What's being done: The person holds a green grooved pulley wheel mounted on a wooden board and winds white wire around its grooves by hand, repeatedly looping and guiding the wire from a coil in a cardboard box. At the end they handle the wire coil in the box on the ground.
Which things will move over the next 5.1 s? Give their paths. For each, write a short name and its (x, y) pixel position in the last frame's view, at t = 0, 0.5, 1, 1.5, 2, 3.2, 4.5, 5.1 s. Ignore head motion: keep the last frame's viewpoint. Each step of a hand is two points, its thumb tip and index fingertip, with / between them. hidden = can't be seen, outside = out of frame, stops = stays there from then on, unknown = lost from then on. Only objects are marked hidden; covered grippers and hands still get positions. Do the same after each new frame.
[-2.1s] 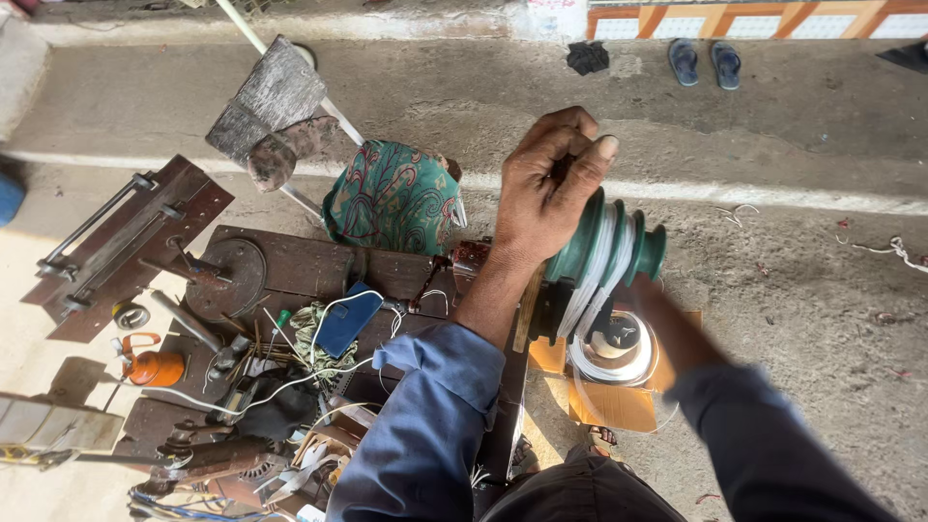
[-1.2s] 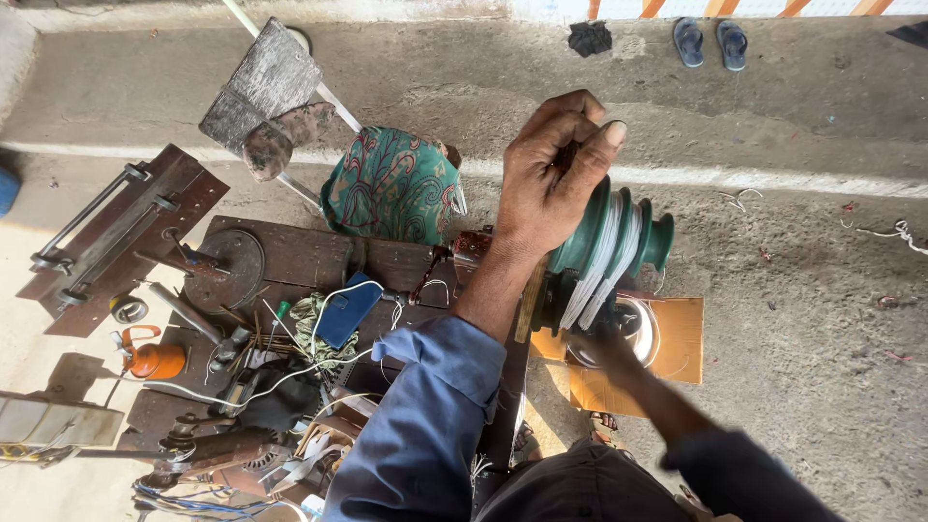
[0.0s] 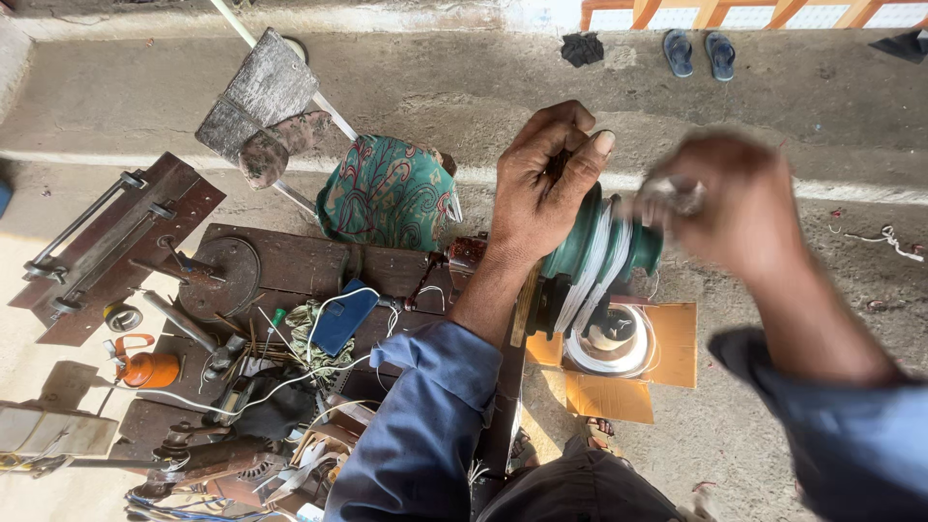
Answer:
right hand: (636, 199)/(653, 201) (575, 365)/(576, 366) (584, 304)/(586, 273) (637, 174)/(646, 170) (589, 363)/(587, 362) (579, 260)/(584, 271) (641, 180)/(655, 184) (589, 336)/(596, 339)

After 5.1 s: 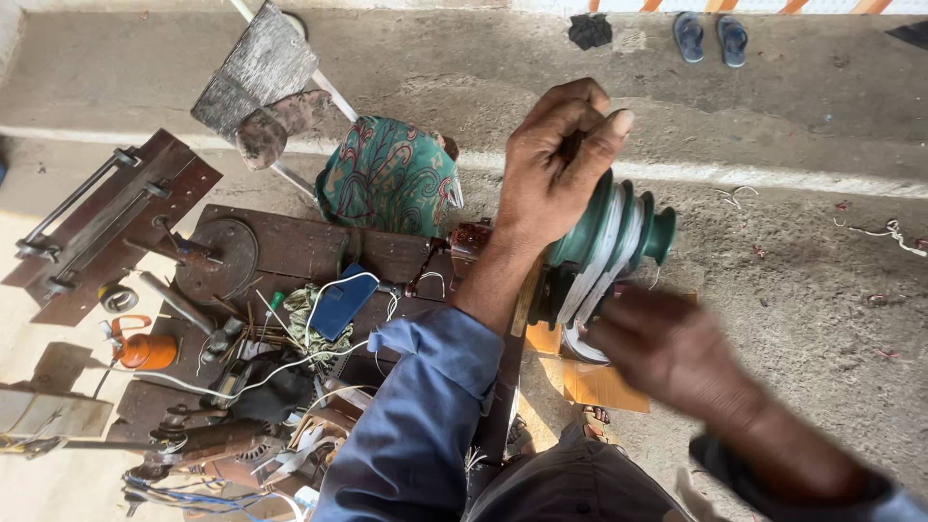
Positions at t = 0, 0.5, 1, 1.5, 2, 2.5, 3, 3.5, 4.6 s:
green grooved pulley on wooden board: (609, 229) (612, 231) (604, 225) (605, 218) (606, 225) (617, 219) (628, 216) (627, 219) (621, 223)
left hand: (625, 128)/(604, 147) (622, 135)/(601, 153) (627, 117)/(604, 137) (628, 105)/(619, 129) (628, 126)/(611, 152) (626, 92)/(608, 130) (623, 91)/(618, 109) (608, 91)/(619, 100) (603, 101)/(615, 96)
right hand: (589, 324)/(596, 327) (563, 323)/(566, 305) (629, 260)/(635, 261) (634, 142)/(653, 136) (537, 344)/(545, 353) (634, 124)/(651, 131) (555, 369)/(567, 368) (578, 226)/(583, 237) (584, 344)/(584, 345)

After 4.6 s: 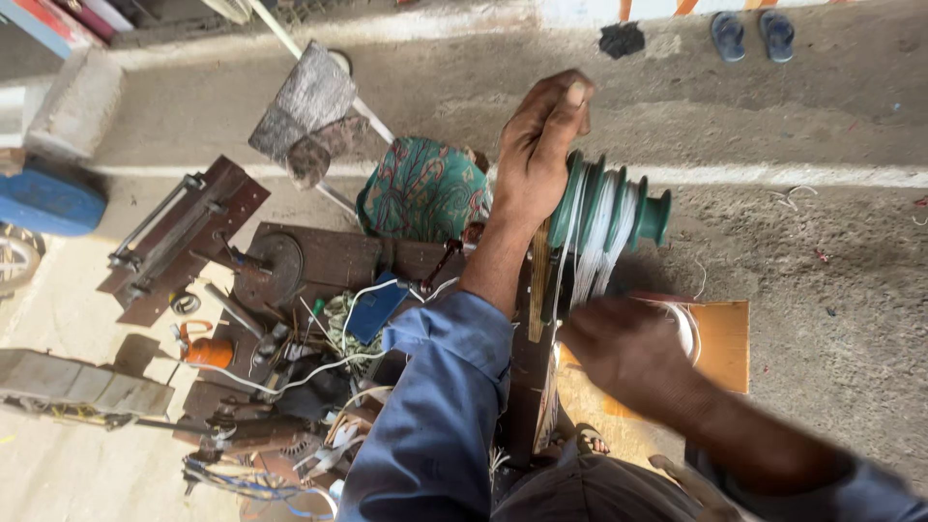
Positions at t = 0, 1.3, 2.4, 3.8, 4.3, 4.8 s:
white wire: (599, 241) (601, 249) (600, 239) (615, 250) (603, 246) (602, 246)
left hand: (573, 97)/(592, 92) (578, 96)/(595, 101) (573, 94)/(591, 101) (583, 109)/(595, 124) (581, 100)/(588, 119) (584, 98)/(590, 127)
right hand: (585, 331)/(584, 332) (565, 342)/(570, 348) (568, 340)/(562, 328) (557, 338)/(564, 341) (620, 117)/(637, 109) (552, 354)/(566, 354)

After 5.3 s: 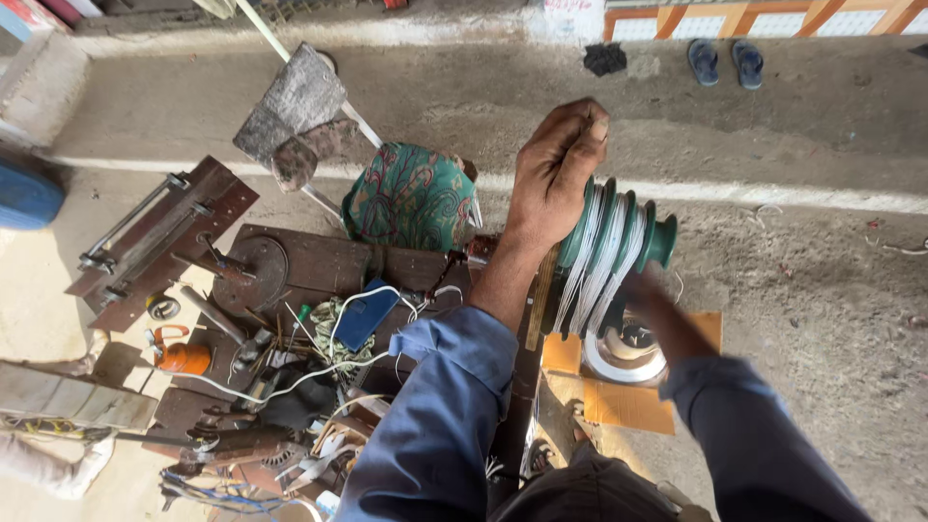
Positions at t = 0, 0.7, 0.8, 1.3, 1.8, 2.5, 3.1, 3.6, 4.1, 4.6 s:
green grooved pulley on wooden board: (613, 232) (607, 229) (607, 231) (589, 223) (610, 225) stops
left hand: (597, 128)/(601, 149) (592, 133)/(594, 157) (595, 130)/(594, 160) (592, 124)/(589, 154) (593, 133)/(589, 165) (593, 138)/(593, 158) (592, 130)/(593, 154) (595, 133)/(593, 160) (601, 116)/(599, 139) (601, 129)/(604, 138)
right hand: (576, 259)/(578, 265) (612, 169)/(618, 161) (580, 247)/(584, 233) (614, 220)/(635, 212) (542, 365)/(548, 370) (567, 323)/(572, 331) (611, 144)/(625, 154) (557, 367)/(562, 371) (552, 363)/(558, 355) (535, 453)/(520, 424)

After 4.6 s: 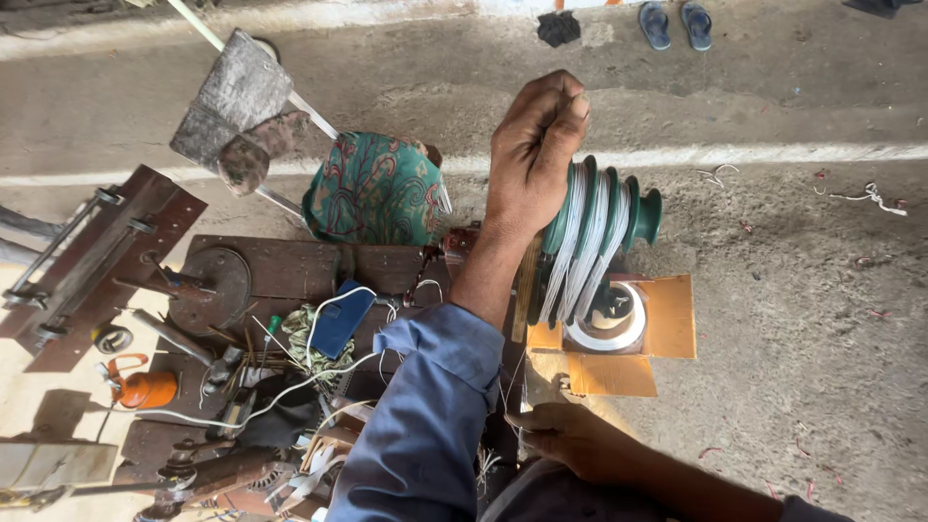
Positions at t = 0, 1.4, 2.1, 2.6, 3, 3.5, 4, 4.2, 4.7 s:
green grooved pulley on wooden board: (597, 212) (598, 225) (597, 223) (600, 224) (605, 219) (619, 217) stops
white wire: (583, 246) (586, 243) (616, 180) (616, 184) (638, 175) (635, 216) (633, 204) (624, 205) (668, 178)
left hand: (580, 109)/(583, 117) (591, 188)/(546, 102) (573, 214)/(527, 147) (573, 222)/(529, 159) (583, 220)/(531, 159) (599, 217)/(550, 154) stops
right hand: (534, 446)/(515, 418) (620, 130)/(621, 125) (690, 183)/(703, 162) (673, 188)/(651, 202) (725, 172)/(728, 187) (738, 255)/(719, 227) (696, 150)/(703, 151) (678, 159)/(660, 142) (770, 162)/(735, 142)

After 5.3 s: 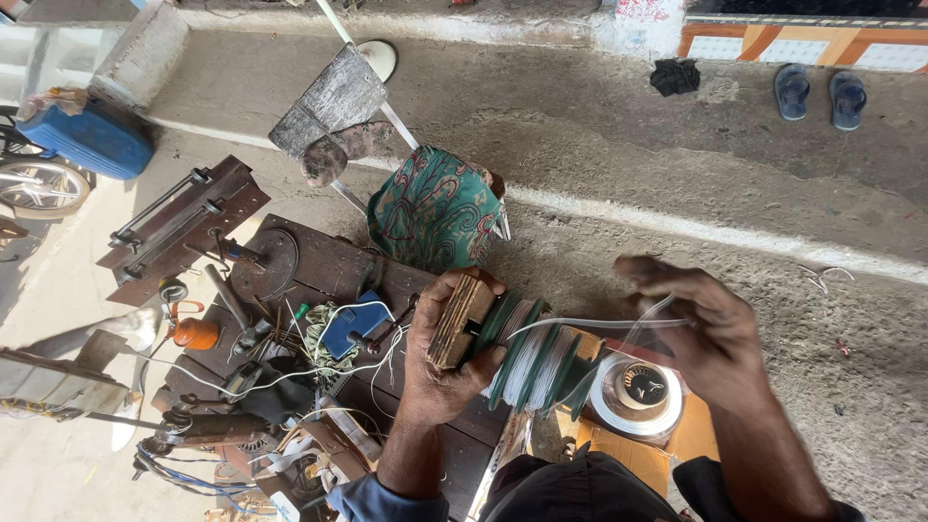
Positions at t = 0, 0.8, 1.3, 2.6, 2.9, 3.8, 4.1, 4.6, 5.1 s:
green grooved pulley on wooden board: (528, 354) (526, 354) (527, 357) (513, 380) (510, 376) (500, 370) (506, 366) (511, 359) (516, 355)
white wire: (594, 323) (538, 357) (534, 359) (540, 362) (517, 381) (499, 376) (520, 364) (523, 357) (499, 381)
left hand: (507, 352)/(475, 277) (508, 353)/(471, 279) (508, 350)/(475, 275) (495, 339)/(467, 269) (496, 334)/(473, 264) (486, 328)/(468, 253) (495, 329)/(473, 255) (501, 324)/(478, 248) (503, 322)/(482, 253)
right hand: (646, 311)/(647, 289) (808, 359)/(824, 337) (559, 320)/(552, 318) (474, 433)/(477, 441) (483, 506)/(483, 497) (533, 312)/(540, 303) (555, 295)/(558, 298) (559, 272)/(565, 273) (574, 330)/(596, 338)

